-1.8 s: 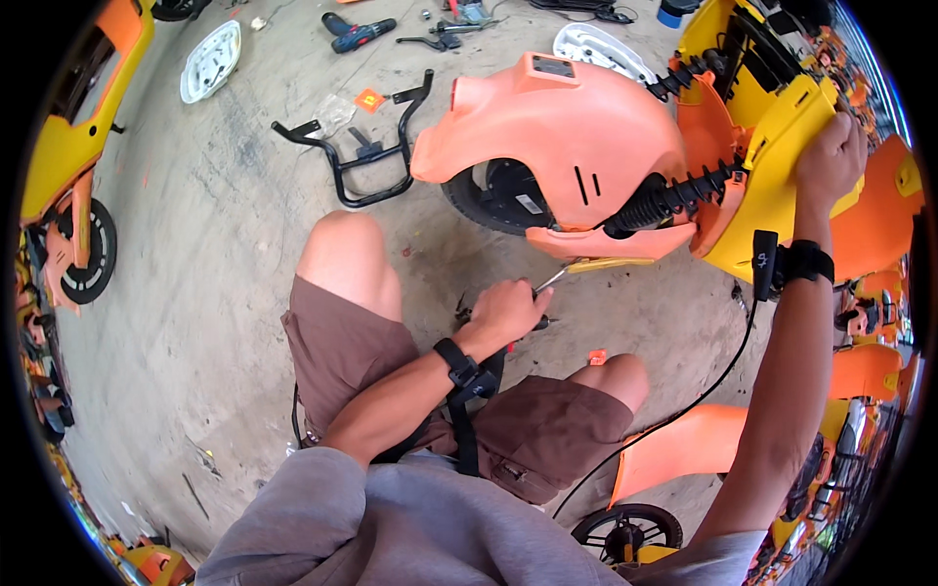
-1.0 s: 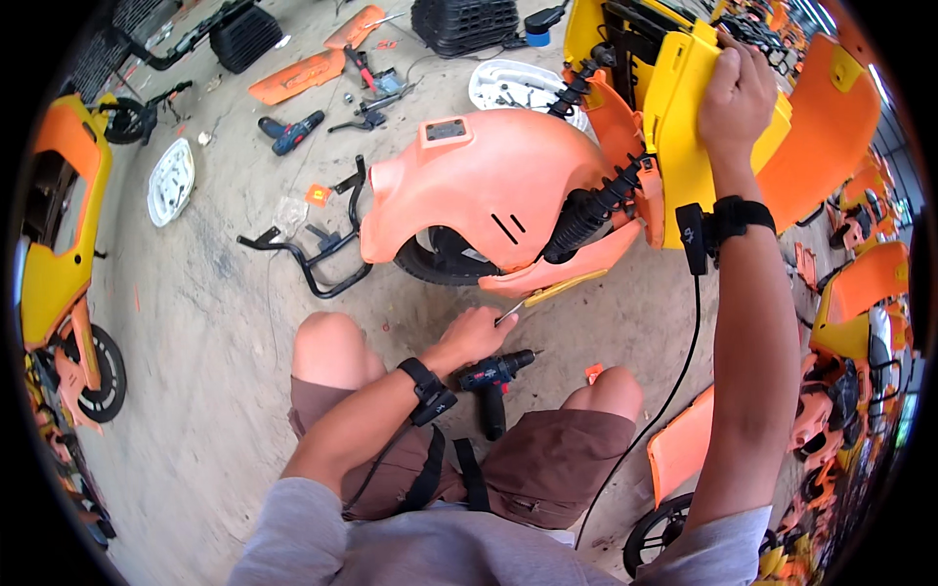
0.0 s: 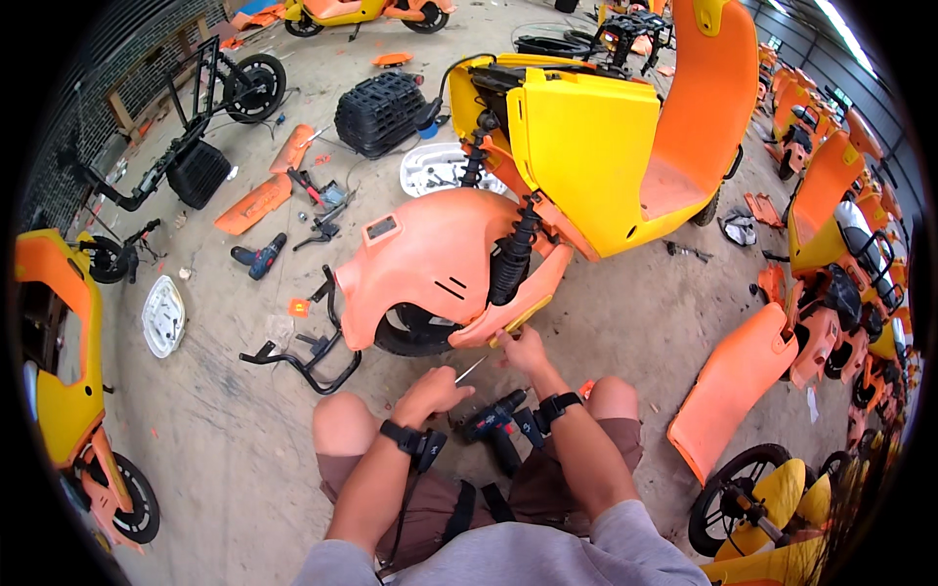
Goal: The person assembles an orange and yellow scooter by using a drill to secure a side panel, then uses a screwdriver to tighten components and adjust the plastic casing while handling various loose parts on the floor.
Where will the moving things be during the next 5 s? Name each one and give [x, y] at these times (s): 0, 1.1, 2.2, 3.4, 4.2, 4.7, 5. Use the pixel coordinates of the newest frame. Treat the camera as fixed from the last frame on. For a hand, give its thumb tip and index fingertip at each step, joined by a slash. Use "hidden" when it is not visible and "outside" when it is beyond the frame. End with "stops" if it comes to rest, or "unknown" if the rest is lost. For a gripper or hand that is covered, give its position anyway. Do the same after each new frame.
red and black handled screwdriver: [456, 381] [425, 237] [423, 229] [417, 229] [421, 228] [423, 236] [416, 240]
yellow plastic trim strip: [517, 322] [521, 322] [532, 310] stops
left hand: [471, 387]/[448, 390] [441, 278]/[406, 232] [439, 269]/[409, 224] [435, 272]/[406, 235] [436, 276]/[406, 237] [436, 280]/[406, 233] [431, 281]/[401, 240]
right hand: [497, 330]/[503, 329] [502, 329]/[499, 330] [513, 331]/[516, 336] [535, 304]/[526, 323] [539, 310]/[522, 330] [545, 311]/[524, 336] [539, 309]/[524, 339]

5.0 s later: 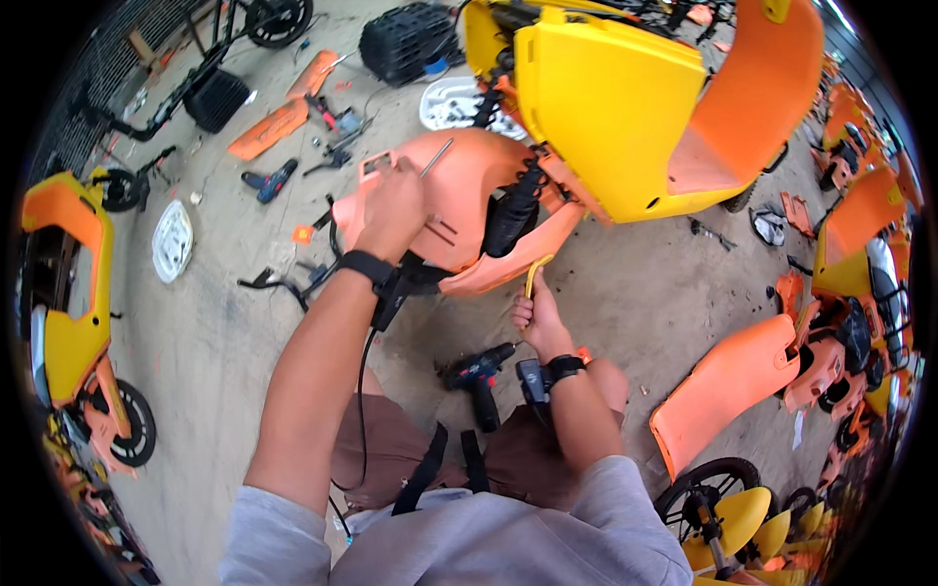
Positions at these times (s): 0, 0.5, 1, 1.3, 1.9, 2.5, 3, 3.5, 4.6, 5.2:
red and black handled screwdriver: [421, 176] [424, 172] [428, 178] [428, 179] [432, 174] [442, 175] [434, 175] hidden [503, 293] [499, 297]
left hand: [430, 220]/[404, 174] [433, 214]/[400, 161] [438, 223]/[404, 161] [438, 223]/[407, 163] [439, 219]/[408, 164] [447, 220]/[416, 163] [438, 218]/[408, 162] [442, 241]/[423, 205] [502, 307]/[492, 293] [500, 307]/[490, 302]
right hand: [544, 264]/[523, 292] [544, 262]/[525, 293] [551, 272]/[530, 285] [536, 285]/[524, 297] [538, 285]/[524, 296] [556, 282]/[531, 294] [551, 253]/[548, 257] [536, 263]/[526, 271] [574, 15]/outside [566, 23]/[578, 2]

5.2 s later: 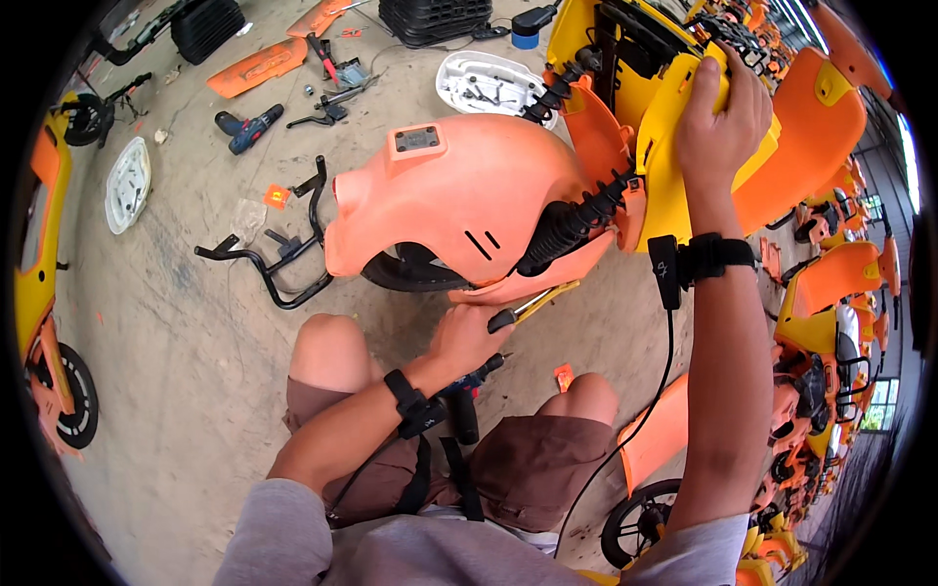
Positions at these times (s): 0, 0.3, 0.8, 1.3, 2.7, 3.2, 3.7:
red and black handled screwdriver: [509, 316] [501, 313] [507, 307] [532, 330] [494, 355] [539, 368] [532, 361]
yellow plastic trim strip: [545, 300] [545, 300] [545, 300] [545, 300] [545, 300] [523, 290] [538, 282]
left hand: [510, 329]/[497, 320] [500, 328]/[489, 310] [505, 320]/[495, 303] [544, 339]/[524, 340] [504, 380]/[491, 359] [503, 310]/[493, 303] [524, 295]/[502, 306]
right hand: [704, 61]/[719, 45] [709, 65]/[728, 52] [703, 60]/[724, 51] [715, 60]/[730, 56] [620, 282]/[635, 259] [556, 355]/[531, 347] [547, 351]/[523, 342]

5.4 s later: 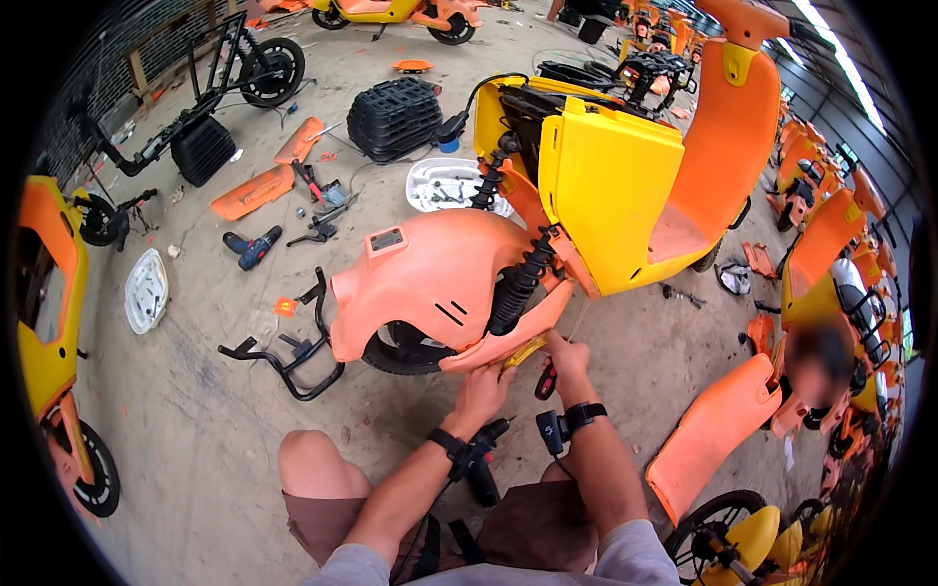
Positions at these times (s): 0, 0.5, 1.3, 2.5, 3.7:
red and black handled screwdriver: [558, 360] [553, 362] [545, 364] [577, 377] hidden
yellow plastic trim strip: [523, 352] [488, 355] [517, 352] [529, 349] [537, 344]
left hand: [513, 373]/[503, 366] [472, 374]/[471, 372] [498, 371]/[485, 366] [523, 369]/[510, 374] [538, 356]/[545, 375]
right hand: [549, 331]/[548, 339] [512, 330]/[520, 336] [535, 329]/[530, 347] [566, 335]/[552, 346] [546, 160]/[579, 136]

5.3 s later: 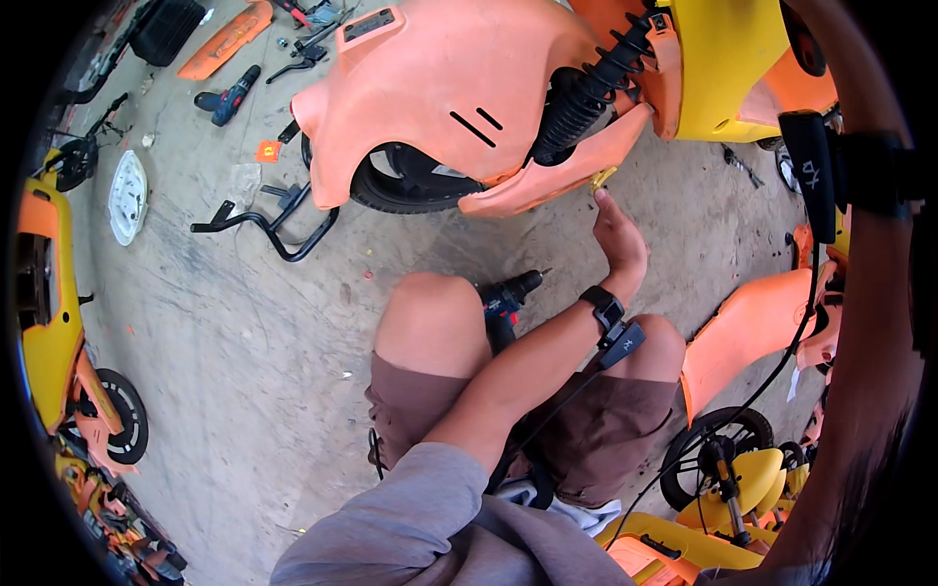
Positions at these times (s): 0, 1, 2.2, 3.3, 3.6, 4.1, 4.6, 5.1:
red and black handled screwdriver: hidden hidden hidden [658, 294] [516, 269] [471, 270] [463, 10] [458, 23]
yellow plastic trim strip: [601, 179] [533, 238] [413, 255] [426, 259] stops
blue and black cordless drill: [503, 300] [503, 300] [503, 300] [503, 300] [503, 300] [503, 300] [492, 306] [574, 276]
left hand: [593, 189]/[618, 223] [532, 264]/[512, 251] [445, 290]/[431, 292] [499, 213]/[462, 186] [505, 207]/[463, 183] [446, 293]/[445, 271] [481, 32]/[452, 9] [460, 35]/[438, 3]

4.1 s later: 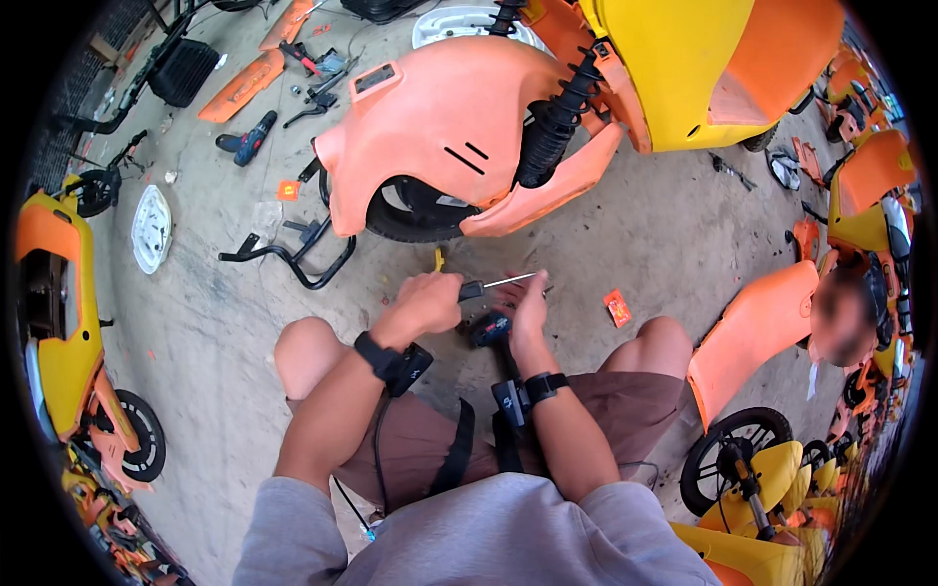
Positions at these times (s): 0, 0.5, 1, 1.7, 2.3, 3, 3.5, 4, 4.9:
red and black handled screwdriver: [475, 289] [446, 64] [444, 74] [436, 73] [436, 70] [441, 72] stops
blue and black cordless drill: [491, 328] [500, 328] [568, 287] [588, 281] [595, 274] [614, 274] [616, 270] [618, 274] [616, 278]
left hand: [453, 310]/[452, 291] [461, 82]/[438, 63] [447, 85]/[427, 59] [439, 91]/[422, 59] [440, 91]/[422, 62] [445, 89]/[426, 58] [456, 87]/[439, 61] stops
right hand: [533, 271]/[506, 275] [496, 356]/[520, 341] [539, 301]/[538, 286] [561, 278]/[551, 265] [562, 270]/[550, 256] [578, 262]/[570, 263] [574, 261]/[569, 261] [579, 264]/[573, 264] [577, 268]/[571, 263]

